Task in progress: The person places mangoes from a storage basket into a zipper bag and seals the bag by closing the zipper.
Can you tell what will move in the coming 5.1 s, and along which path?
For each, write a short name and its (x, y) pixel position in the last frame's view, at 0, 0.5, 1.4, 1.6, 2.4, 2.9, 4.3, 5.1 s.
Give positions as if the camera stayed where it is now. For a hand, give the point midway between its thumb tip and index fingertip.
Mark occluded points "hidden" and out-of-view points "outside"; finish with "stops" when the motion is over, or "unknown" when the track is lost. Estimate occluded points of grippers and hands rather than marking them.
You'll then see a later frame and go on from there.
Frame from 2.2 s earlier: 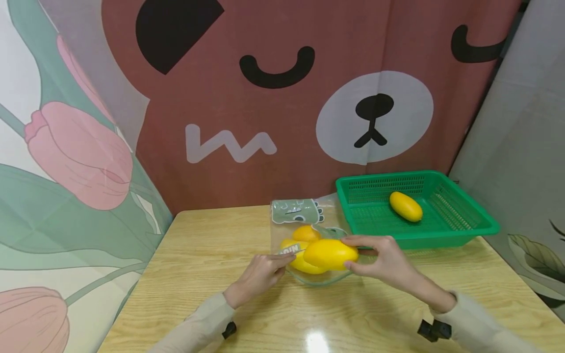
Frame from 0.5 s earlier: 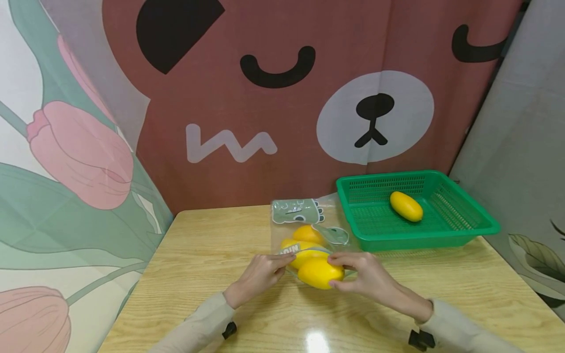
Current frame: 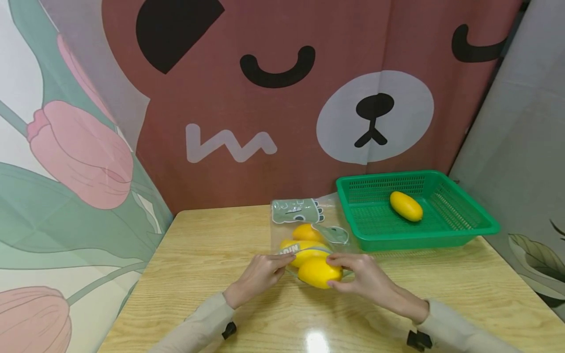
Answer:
yellow mango: (320, 273) (318, 271) (314, 269) (313, 268) (311, 265) stops
right hand: (330, 273) (328, 274) (323, 275) (322, 275) (320, 272) (319, 271) (325, 270) (324, 268)

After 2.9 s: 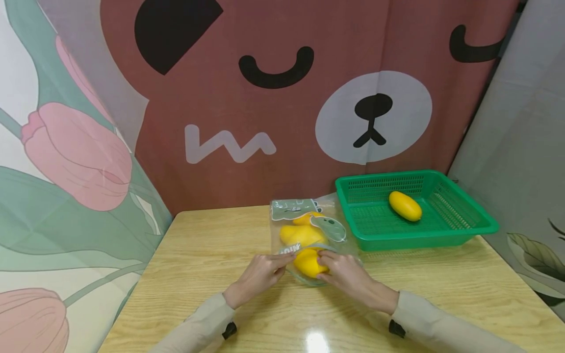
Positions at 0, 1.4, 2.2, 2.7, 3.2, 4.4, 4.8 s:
right hand: (319, 272) (324, 271) (324, 268) (321, 270) (322, 269) (328, 261) (330, 256)

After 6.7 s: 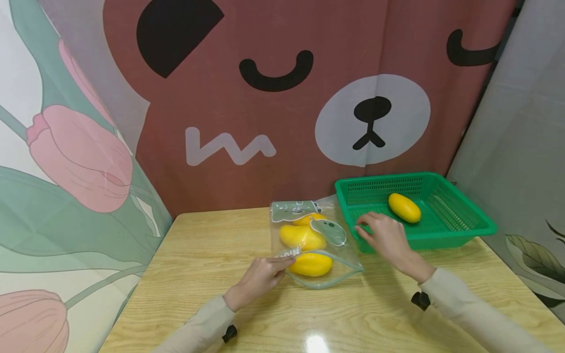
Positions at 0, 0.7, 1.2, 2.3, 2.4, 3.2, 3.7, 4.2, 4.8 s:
right hand: (359, 228) (368, 222) (375, 218) (385, 213) (386, 212) (391, 209) (396, 208) (402, 206) (408, 208)

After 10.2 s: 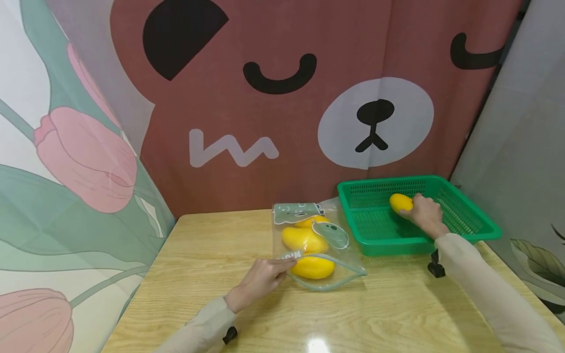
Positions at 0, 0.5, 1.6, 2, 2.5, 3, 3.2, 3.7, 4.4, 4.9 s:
yellow mango: (405, 206) (406, 205) (402, 203) (401, 203) (398, 203) (397, 204) (395, 203) (388, 204) (377, 208) (368, 214)
right hand: (410, 209) (411, 207) (410, 203) (410, 203) (408, 203) (407, 204) (406, 204) (400, 206) (389, 211) (383, 218)

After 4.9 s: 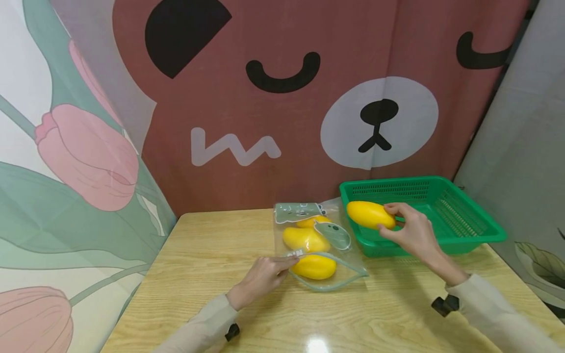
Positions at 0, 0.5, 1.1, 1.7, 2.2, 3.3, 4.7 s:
yellow mango: (371, 216) (364, 221) (356, 229) (351, 237) (343, 246) (335, 267) (328, 281)
right hand: (385, 220) (379, 226) (372, 234) (366, 244) (359, 253) (350, 275) (340, 284)

